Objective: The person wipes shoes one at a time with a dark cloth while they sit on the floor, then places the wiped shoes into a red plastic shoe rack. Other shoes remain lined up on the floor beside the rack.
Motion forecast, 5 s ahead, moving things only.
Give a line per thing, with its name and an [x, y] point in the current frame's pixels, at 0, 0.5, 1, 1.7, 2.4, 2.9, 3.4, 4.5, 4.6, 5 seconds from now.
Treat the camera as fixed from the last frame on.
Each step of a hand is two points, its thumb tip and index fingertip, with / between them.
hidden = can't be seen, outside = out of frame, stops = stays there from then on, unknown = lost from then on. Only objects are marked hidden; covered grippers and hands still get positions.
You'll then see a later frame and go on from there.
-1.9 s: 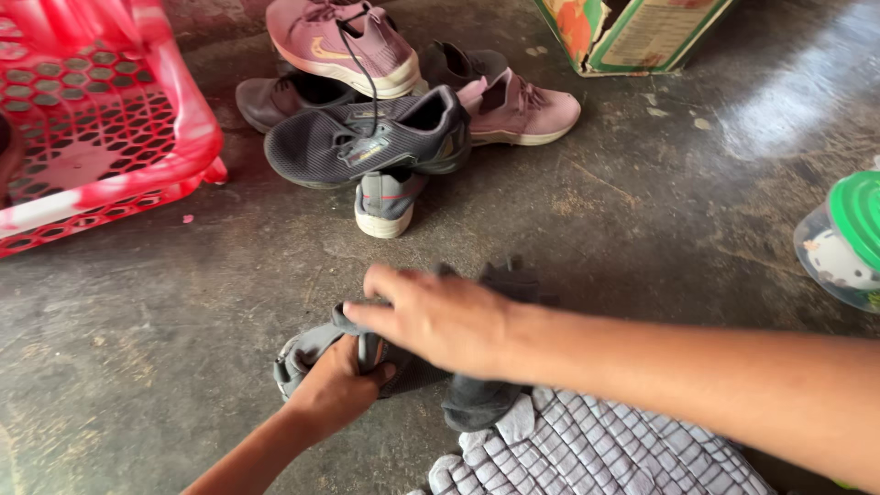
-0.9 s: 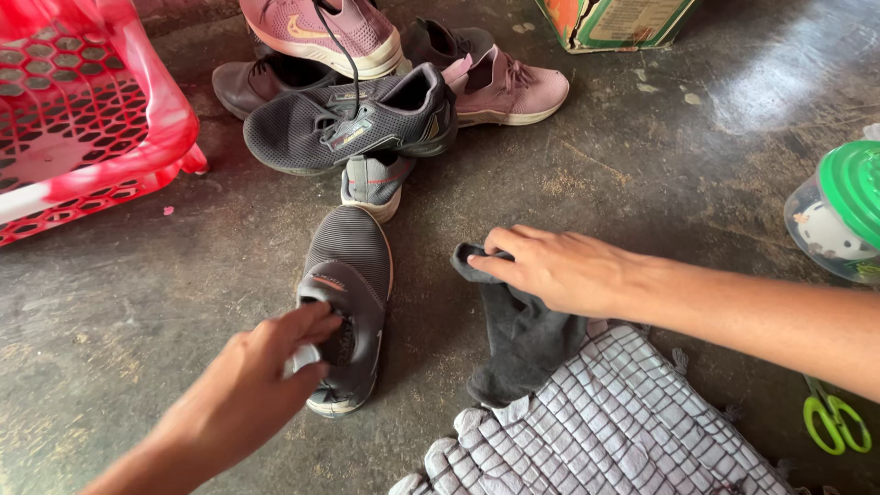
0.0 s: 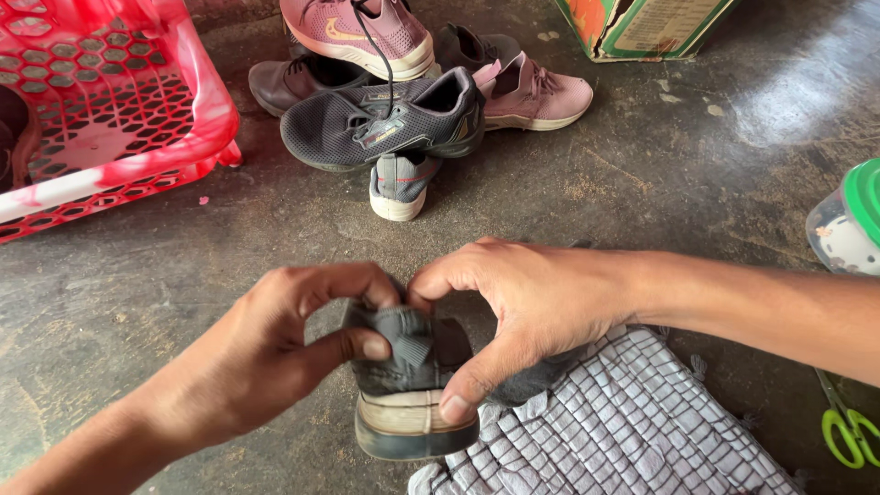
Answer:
gray slip-on shoe with orange logo: [410, 368] [409, 377] [412, 359] [387, 280] [374, 291] [389, 322] [417, 337] [419, 319] [416, 322] [425, 336]
left hand: [389, 348]/[396, 321] [377, 314]/[373, 299] [388, 384]/[395, 312] [326, 408]/[314, 405] [400, 305]/[327, 312] [395, 300]/[364, 279] [428, 300]/[383, 244] [382, 256]/[396, 251] [374, 231]/[387, 247] [384, 311]/[405, 248]
right hand: [457, 421]/[431, 344] [458, 442]/[397, 386] [486, 398]/[426, 367] [418, 296]/[412, 242] [457, 305]/[449, 307] [455, 320]/[404, 263] [445, 383]/[424, 293] [416, 360]/[415, 297] [419, 379]/[410, 283] [461, 284]/[450, 230]

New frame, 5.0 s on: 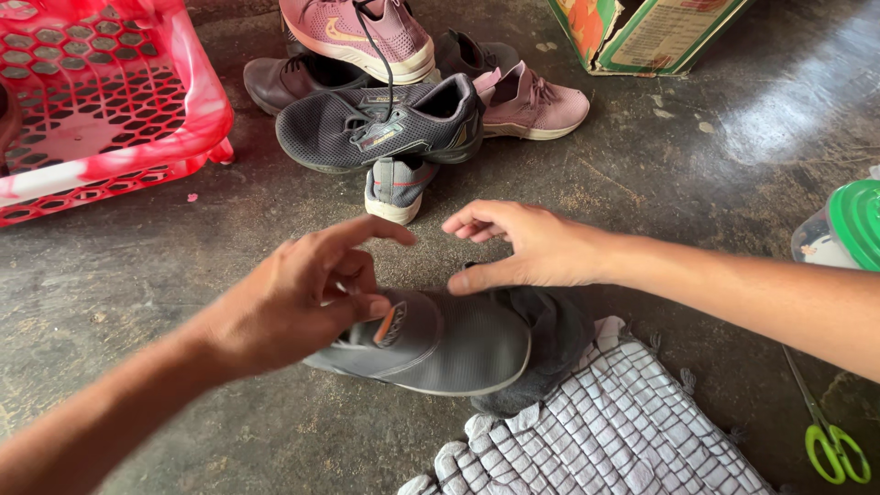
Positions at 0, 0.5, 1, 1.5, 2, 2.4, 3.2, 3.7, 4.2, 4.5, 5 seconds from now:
gray slip-on shoe with orange logo: [419, 341] [302, 362] [315, 364] [357, 323] [348, 328] [359, 320] [364, 325] [351, 354] [345, 350] [343, 348] [357, 354]
left hand: [378, 314]/[400, 250] [340, 245]/[389, 238] [313, 377]/[331, 359] [325, 368]/[351, 255] [296, 371]/[330, 284] [317, 339]/[339, 281] [342, 389]/[351, 277] [344, 372]/[389, 308] [297, 378]/[357, 283] [300, 371]/[356, 284] [371, 388]/[368, 303]
right hand: [456, 288]/[446, 231] [467, 272]/[465, 253] [443, 329]/[416, 294] [414, 383]/[404, 331] [403, 366]/[407, 354] [422, 327]/[413, 312] [394, 363]/[392, 295] [399, 336]/[401, 291] [394, 359]/[391, 324] [410, 345]/[394, 317] [416, 317]/[380, 303]

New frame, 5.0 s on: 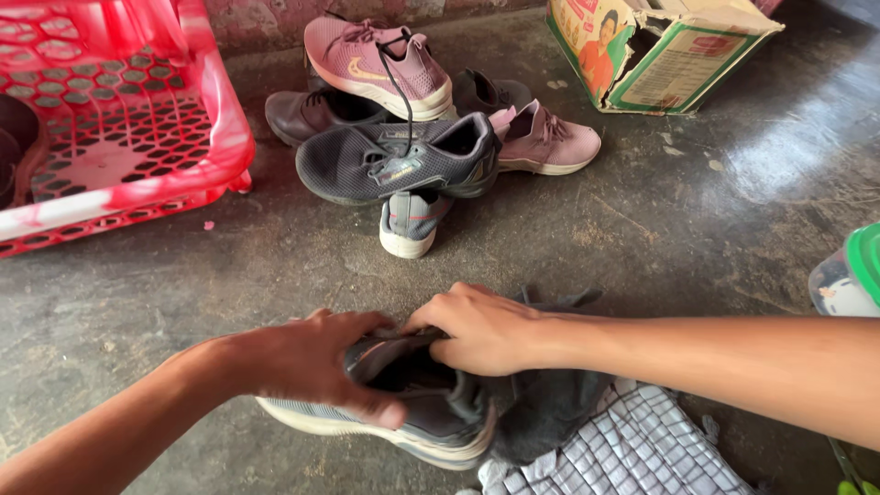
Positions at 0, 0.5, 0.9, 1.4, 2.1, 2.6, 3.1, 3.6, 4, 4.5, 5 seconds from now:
gray slip-on shoe with orange logo: [382, 392] [401, 386] [388, 381] [403, 369] [442, 375] [423, 349] [400, 321] [420, 343] [422, 382] [410, 369] [366, 364]
left hand: [393, 426]/[388, 334] [414, 351]/[407, 327] [408, 318]/[410, 305] [359, 327]/[360, 311] [385, 333]/[374, 374] [351, 342]/[371, 310] [362, 330]/[350, 341] [370, 308]/[359, 285] [389, 309]/[374, 274] [437, 318]/[424, 228] [306, 313]/[336, 295]
right hand: [439, 352]/[401, 334] [462, 333]/[464, 320] [462, 382]/[463, 376] [459, 324]/[430, 279] [404, 344]/[407, 306] [456, 331]/[413, 256] [413, 367]/[394, 227] [414, 415]/[400, 236] [469, 407]/[410, 306] [436, 404]/[399, 270] [473, 396]/[436, 315]

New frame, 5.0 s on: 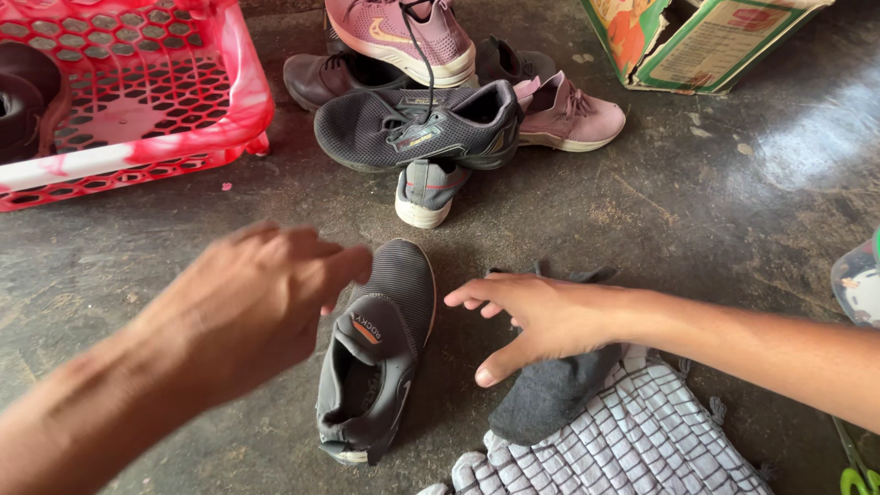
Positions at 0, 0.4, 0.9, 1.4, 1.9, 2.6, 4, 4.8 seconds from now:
gray slip-on shoe with orange logo: [377, 346] [378, 338] [376, 348] [331, 340] [334, 347] [416, 308] [365, 327] [339, 360]
dark gray cloth: [554, 378] [554, 378] [554, 378] [554, 378] [562, 359] [519, 265] [544, 331] [476, 397]
left hand: [319, 291]/[349, 275] [389, 474]/[351, 420] [307, 440]/[368, 399] [347, 435]/[307, 357] [335, 349]/[321, 353] [336, 268]/[394, 291] [331, 405]/[351, 392] [346, 444]/[296, 451]
right hand: [485, 383]/[449, 300] [474, 381]/[426, 330] [417, 407]/[369, 389] [530, 371]/[504, 335] [557, 323]/[536, 279] [475, 211]/[491, 187] [584, 250]/[545, 228] [438, 367]/[380, 351]

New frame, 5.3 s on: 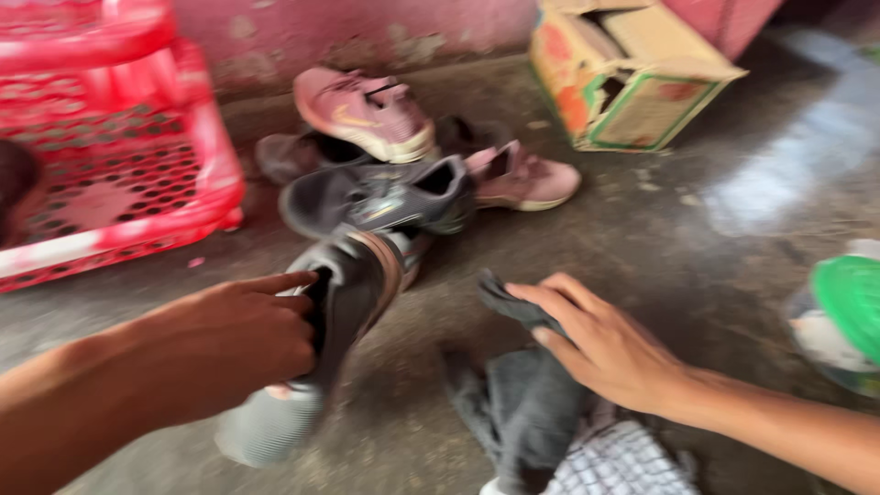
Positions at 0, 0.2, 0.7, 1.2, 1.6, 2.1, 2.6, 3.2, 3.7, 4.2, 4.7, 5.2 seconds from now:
gray slip-on shoe with orange logo: [323, 344] [355, 361] [331, 364] [401, 406] [397, 359] [428, 370] [363, 337] [357, 337] [359, 338] [352, 345] [363, 338] [393, 348]
dark gray cloth: [529, 392] [529, 365] [519, 367] [472, 396] [468, 385] [498, 386] [489, 437] stops
left hand: [288, 373]/[282, 373] [307, 370]/[315, 378] [406, 362]/[399, 348] [383, 315]/[400, 321] [345, 263]/[378, 287] [427, 340]/[428, 350] [320, 403]/[340, 402] [365, 456]/[306, 366] [361, 450]/[311, 393] [347, 451]/[316, 355] [331, 446]/[325, 354] [366, 470]/[370, 356]
right hand: [538, 337]/[509, 286] [543, 304]/[526, 252] [512, 299]/[495, 255] [434, 342]/[407, 290] [462, 346]/[424, 288] [459, 323]/[473, 294] [480, 377]/[456, 329] [378, 427]/[346, 408] [375, 404]/[387, 399] [369, 392]/[377, 348] [399, 327]/[383, 263] [444, 347]/[404, 288]

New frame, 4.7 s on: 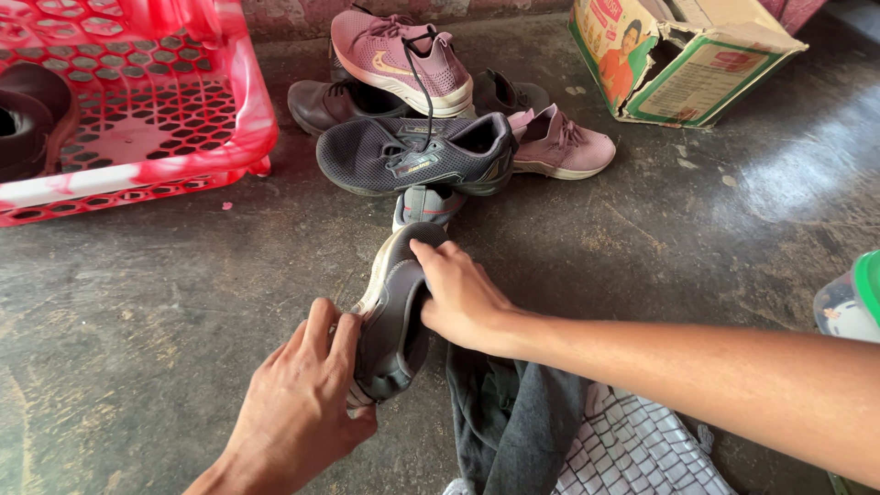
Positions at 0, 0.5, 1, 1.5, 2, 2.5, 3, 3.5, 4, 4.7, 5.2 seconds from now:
gray slip-on shoe with orange logo: [396, 309] [427, 321] [433, 324] [436, 325] [438, 330] [423, 311] [383, 341] [377, 336] [403, 294] [399, 267] [374, 322]
dark gray cloth: [516, 412] [516, 412] [516, 412] [516, 412] [516, 412] [516, 412] [516, 412] [539, 391] [517, 307] [536, 394] [533, 401]
left hand: [362, 414]/[359, 322] [396, 440]/[405, 327] [394, 427]/[435, 348] [423, 417]/[435, 367] [433, 425]/[442, 378] [462, 438]/[459, 368] [403, 447]/[380, 427] [412, 400]/[397, 357] [346, 256]/[397, 267] [350, 379]/[392, 338] [338, 398]/[333, 351]
right hand: [432, 300]/[418, 235] [477, 324]/[440, 262] [474, 348]/[445, 280] [484, 344]/[453, 283] [496, 340]/[456, 281] [486, 316]/[435, 274] [518, 364]/[504, 312] [570, 328]/[553, 283] [518, 250]/[493, 168] [555, 356]/[527, 316] [451, 353]/[415, 337]

